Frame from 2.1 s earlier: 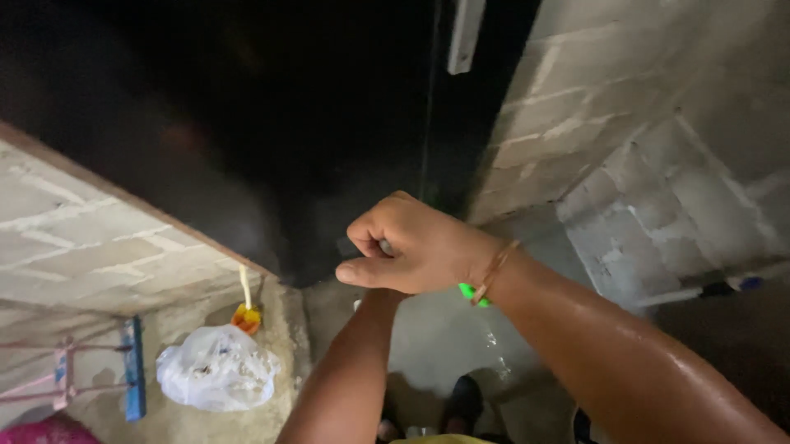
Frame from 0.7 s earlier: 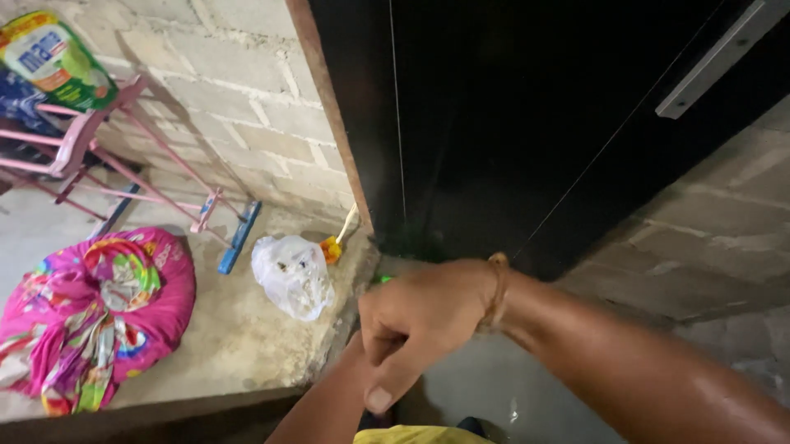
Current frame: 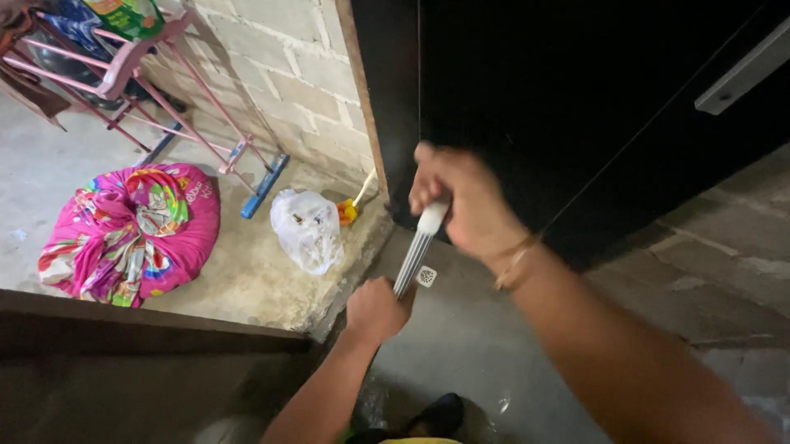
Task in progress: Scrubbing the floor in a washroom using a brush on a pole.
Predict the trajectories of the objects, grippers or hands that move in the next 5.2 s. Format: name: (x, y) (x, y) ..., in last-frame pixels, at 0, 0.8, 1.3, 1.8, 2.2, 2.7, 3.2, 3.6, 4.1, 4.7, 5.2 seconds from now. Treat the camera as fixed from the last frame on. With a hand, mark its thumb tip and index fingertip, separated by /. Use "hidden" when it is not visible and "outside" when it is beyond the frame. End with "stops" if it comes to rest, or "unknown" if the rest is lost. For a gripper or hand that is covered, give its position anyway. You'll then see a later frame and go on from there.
green scrub brush on a metal pole: (406, 276) (567, 229) (579, 302) (466, 201) (557, 233) (596, 308) (444, 190) (531, 216) (555, 301) (404, 193) (521, 236)
left hand: (415, 288)/(391, 303) (573, 248)/(537, 253) (587, 310)/(590, 298) (483, 222)/(473, 223) (582, 264)/(566, 261) (616, 296)/(614, 290) (463, 207)/(457, 205) (546, 238)/(535, 238) (560, 315)/(564, 306) (428, 197)/(426, 189) (532, 259)/(529, 254)
right hand: (425, 153)/(440, 187) (686, 28)/(686, 102) (533, 207)/(583, 226) (427, 91)/(471, 121) (527, 112)/(582, 157) (550, 193)/(575, 228) (399, 98)/(445, 129) (493, 95)/(531, 141) (506, 192)/(537, 220) (343, 71)/(378, 96) (481, 86)/(509, 128)

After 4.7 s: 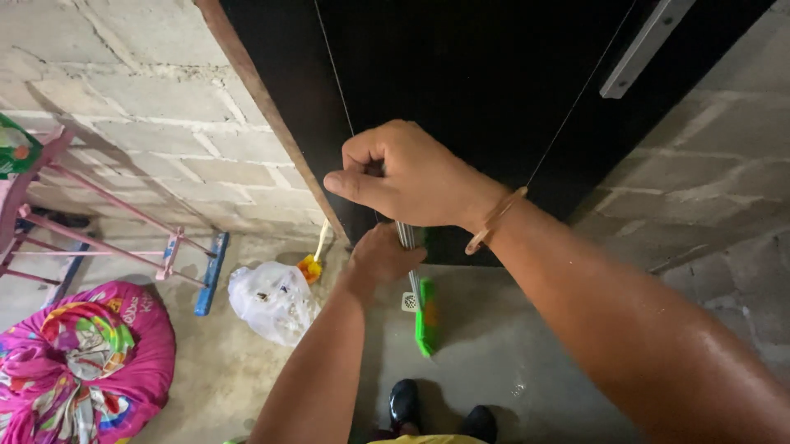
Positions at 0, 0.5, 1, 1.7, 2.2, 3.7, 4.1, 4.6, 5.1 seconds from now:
green scrub brush on a metal pole: (411, 265) (538, 271) (485, 254) (423, 264) (426, 297) (481, 218) (414, 294) (411, 288) (408, 271)
left hand: (423, 251)/(414, 242) (541, 278)/(534, 273) (490, 262)/(479, 257) (433, 265)/(416, 269) (428, 294)/(423, 294) (496, 249)/(498, 246) (433, 247)/(447, 244) (433, 247)/(436, 233) (432, 228)/(431, 210)
right hand: (332, 182)/(374, 194) (476, 160)/(514, 189) (457, 160)/(484, 188) (410, 60)/(427, 127) (389, 200)/(426, 233) (517, 95)/(528, 154) (345, 187)/(372, 206) (325, 191)/(354, 204) (305, 153)/(344, 172)

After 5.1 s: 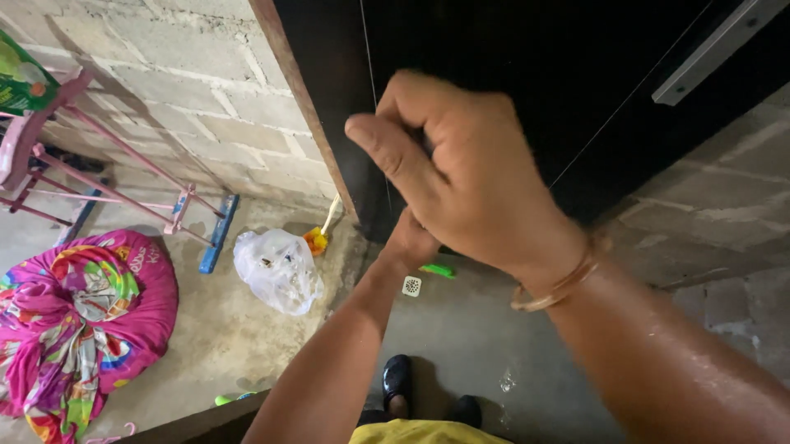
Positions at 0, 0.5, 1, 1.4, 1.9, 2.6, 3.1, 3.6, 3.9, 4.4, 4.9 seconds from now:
green scrub brush on a metal pole: (434, 268) (445, 229) (434, 257) (522, 299) (431, 272) (466, 281) (527, 233) (602, 183) (424, 308) stops
left hand: (457, 221)/(457, 202) (469, 239)/(467, 234) (465, 263)/(468, 232) (553, 247)/(564, 224) (462, 237)/(464, 215) (490, 263)/(498, 240) (537, 217)/(547, 197) (472, 230)/(471, 209) (410, 255)/(413, 247) (337, 301)/(335, 293) (303, 268)/(300, 261)
right hand: (354, 139)/(392, 162) (395, 130)/(425, 156) (385, 192)/(411, 206) (486, 122)/(510, 151) (380, 130)/(397, 144) (438, 119)/(448, 134) (576, 39)/(590, 30) (597, 163)/(665, 130) (474, 186)/(499, 141) (366, 269)/(363, 241) (368, 292)/(365, 275)

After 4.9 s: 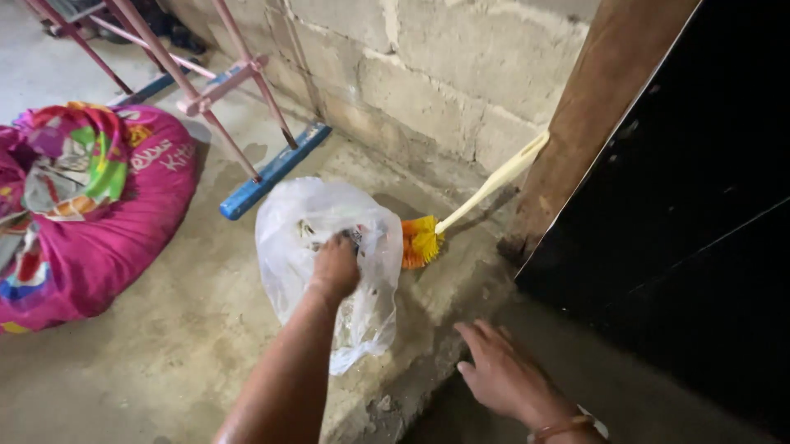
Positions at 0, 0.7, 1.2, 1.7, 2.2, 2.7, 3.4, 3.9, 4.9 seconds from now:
blue and white Zinc sachet: (352, 237) (344, 233) (333, 241) (384, 274) (498, 317) (496, 340) (485, 327) (565, 370) (509, 354)
left hand: (350, 260)/(350, 246) (345, 259)/(344, 257) (322, 242)/(321, 239) (367, 312)/(373, 291) (452, 372)/(477, 344) (488, 335)/(507, 318) (337, 278)/(303, 262) (439, 325)/(439, 309) (418, 339)/(419, 329)
right hand: (461, 368)/(463, 326) (464, 353)/(464, 326) (469, 346)/(463, 314) (450, 319)/(448, 298) (514, 308)/(504, 302) (503, 322)/(496, 319) (496, 325)/(490, 309) (571, 361)/(570, 355) (517, 362)/(522, 360)

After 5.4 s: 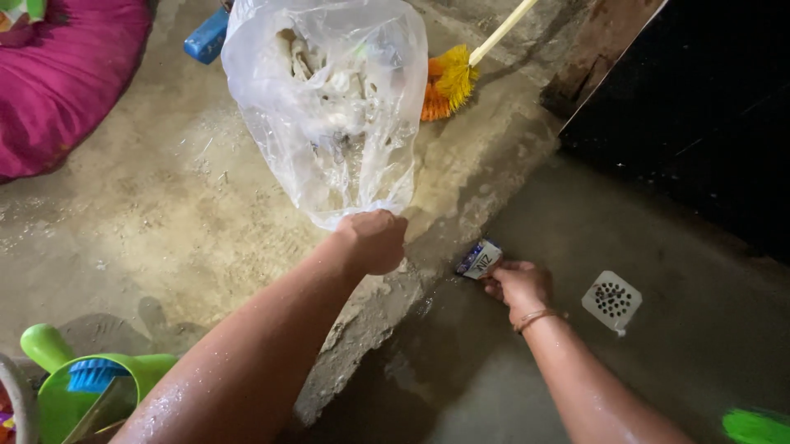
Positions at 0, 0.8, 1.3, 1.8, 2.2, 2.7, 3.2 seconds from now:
blue and white Zinc sachet: (479, 259) (485, 247) (448, 131) (395, 136) (342, 81) stops
left hand: (387, 243)/(389, 240) (366, 241)/(363, 243) (334, 215)/(337, 212) (341, 221)/(341, 214) (420, 181)/(405, 172) (662, 262)/(629, 227) unknown
right hand: (495, 269)/(494, 267) (497, 257)/(499, 257) (460, 140)/(458, 140) (421, 142)/(420, 142) (527, 153)/(544, 144) outside unknown

